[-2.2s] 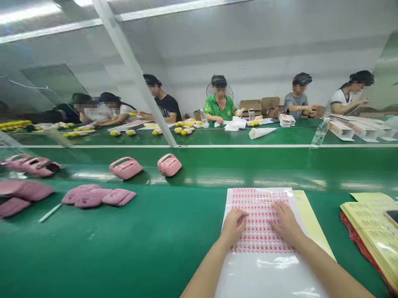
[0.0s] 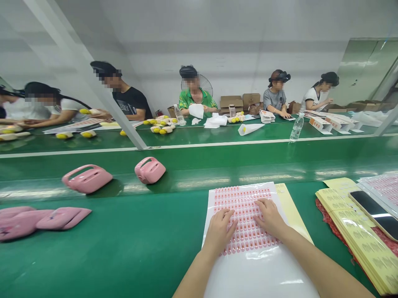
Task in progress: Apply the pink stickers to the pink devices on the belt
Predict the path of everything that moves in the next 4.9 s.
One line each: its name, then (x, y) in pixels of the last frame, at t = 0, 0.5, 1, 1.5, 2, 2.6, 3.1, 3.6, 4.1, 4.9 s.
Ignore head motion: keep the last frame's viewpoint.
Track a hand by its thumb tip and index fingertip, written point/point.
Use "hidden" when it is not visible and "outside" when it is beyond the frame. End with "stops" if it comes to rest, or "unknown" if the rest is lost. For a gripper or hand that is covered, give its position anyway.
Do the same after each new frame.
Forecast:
pink device with handle: (150, 170) (150, 170) (150, 170) (150, 170) (150, 170) (168, 165) (182, 165) (235, 190) hidden (246, 230)
left hand: (235, 220)/(235, 212) (234, 220)/(236, 212) (236, 221)/(237, 214) (234, 221)/(235, 212) (229, 220)/(230, 213) (164, 166)/(158, 165) (171, 159)/(172, 159) (207, 188)/(206, 205) (250, 240)/(240, 218) (220, 219)/(229, 208)
right hand: (257, 215)/(253, 203) (259, 214)/(254, 209) (259, 215)/(252, 206) (257, 215)/(252, 204) (256, 216)/(252, 203) (250, 219)/(245, 207) (247, 218)/(244, 205) (250, 220)/(247, 208) (272, 212)/(271, 210) (285, 191)/(281, 193)

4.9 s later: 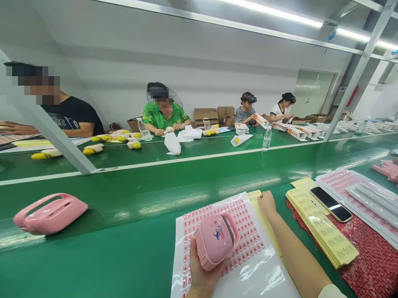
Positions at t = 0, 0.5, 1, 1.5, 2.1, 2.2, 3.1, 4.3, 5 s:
pink device with handle: (216, 240) (212, 241) (209, 241) (207, 242) (202, 243) (202, 239) (172, 236) (176, 238) (175, 239)
left hand: (196, 240)/(205, 225) (197, 238)/(204, 228) (199, 237)/(197, 225) (198, 237)/(193, 227) (190, 238)/(198, 225) (186, 237)/(197, 223) (149, 246)/(168, 226) (161, 247)/(184, 223) (161, 246)/(180, 230)
right hand: (261, 197)/(258, 199) (256, 196)/(258, 198) (221, 227)/(225, 228) (218, 236)/(221, 237) (224, 225)/(224, 226) (242, 198)/(242, 199) (212, 206)/(209, 205) (190, 228)/(187, 235) (191, 228)/(198, 206)

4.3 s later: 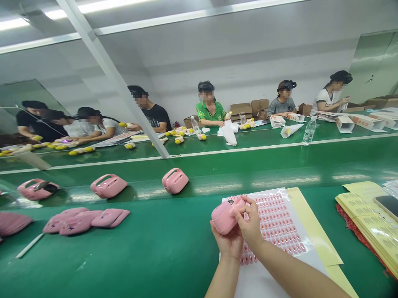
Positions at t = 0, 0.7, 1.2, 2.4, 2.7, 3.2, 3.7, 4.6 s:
pink device with handle: (226, 216) (227, 217) (227, 213) (259, 227) (258, 226) (263, 229) (274, 168) (301, 162)
left hand: (213, 220)/(228, 206) (214, 219)/(227, 210) (217, 213)/(222, 201) (261, 239)/(250, 211) (262, 238)/(250, 210) (265, 247)/(251, 213) (265, 230)/(262, 221) (267, 237)/(267, 231)
right hand: (235, 211)/(233, 216) (235, 210)/(241, 193) (248, 195)/(246, 195) (254, 217)/(255, 218) (259, 227)/(251, 218) (256, 205)/(252, 201) (275, 168)/(275, 167) unknown

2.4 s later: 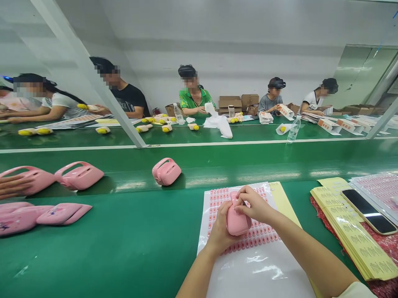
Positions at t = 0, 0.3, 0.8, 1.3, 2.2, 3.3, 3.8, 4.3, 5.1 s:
pink device with handle: (238, 219) (237, 217) (242, 218) (257, 161) (301, 156) stops
pink device with handle: (167, 171) (167, 171) (167, 171) (167, 171) (167, 171) hidden hidden (235, 196) (256, 221)
yellow label backing sheet: (284, 207) (284, 207) (284, 207) (284, 207) (284, 207) (286, 208) (285, 216) (290, 219) (294, 216)
left hand: (241, 231)/(231, 204) (242, 230)/(231, 203) (244, 238)/(233, 206) (245, 222)/(244, 214) (247, 228)/(247, 223) unknown
right hand: (235, 210)/(237, 211) (239, 219)/(232, 211) (238, 198)/(234, 195) (260, 164)/(260, 162) unknown

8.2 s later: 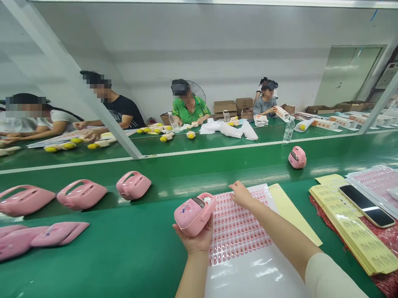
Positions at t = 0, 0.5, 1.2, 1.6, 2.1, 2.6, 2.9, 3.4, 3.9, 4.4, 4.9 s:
pink device with handle: (194, 214) (199, 214) (204, 216) (202, 217) (204, 215) (200, 212) (222, 212) (237, 220) (238, 221) (242, 224) (243, 193)
left hand: (175, 224)/(190, 206) (182, 223)/(198, 206) (190, 222)/(208, 206) (190, 221)/(208, 205) (191, 223)/(206, 204) (182, 222)/(195, 205) (230, 225)/(214, 202) (245, 235)/(229, 207) (245, 237)/(232, 208) (248, 240)/(236, 212) (242, 223)/(232, 207)
right hand: (232, 195)/(229, 190) (219, 199)/(218, 202) (216, 209)/(215, 216) (215, 213)/(213, 214) (212, 213)/(218, 193) (226, 192)/(225, 193) (229, 186)/(230, 187) (235, 208)/(236, 209) (242, 218)/(233, 213) (238, 204)/(231, 195) (247, 182)/(251, 184)

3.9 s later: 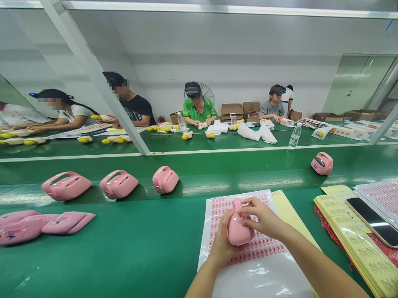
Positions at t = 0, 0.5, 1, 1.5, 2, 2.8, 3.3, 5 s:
pink device with handle: (239, 226) (243, 230) (246, 198) (265, 168) (272, 168) stops
pink device with handle: (165, 180) (165, 180) (165, 180) (165, 180) (165, 180) (165, 180) (165, 180) (240, 220)
yellow label backing sheet: (293, 218) (293, 218) (293, 218) (293, 218) (293, 218) (293, 218) (290, 223) (303, 229)
left hand: (245, 243)/(233, 212) (247, 247)/(237, 217) (242, 229)/(234, 211) (248, 232)/(248, 227) (249, 234)/(249, 229) (248, 235)/(250, 230) (208, 203)/(205, 198) (220, 217)/(236, 204)
right hand: (243, 224)/(234, 217) (240, 208)/(233, 199) (250, 187)/(253, 188) (271, 172)/(271, 168) (281, 196)/(279, 196) (279, 194)/(278, 196) (278, 189)/(278, 193) (257, 194)/(256, 195)

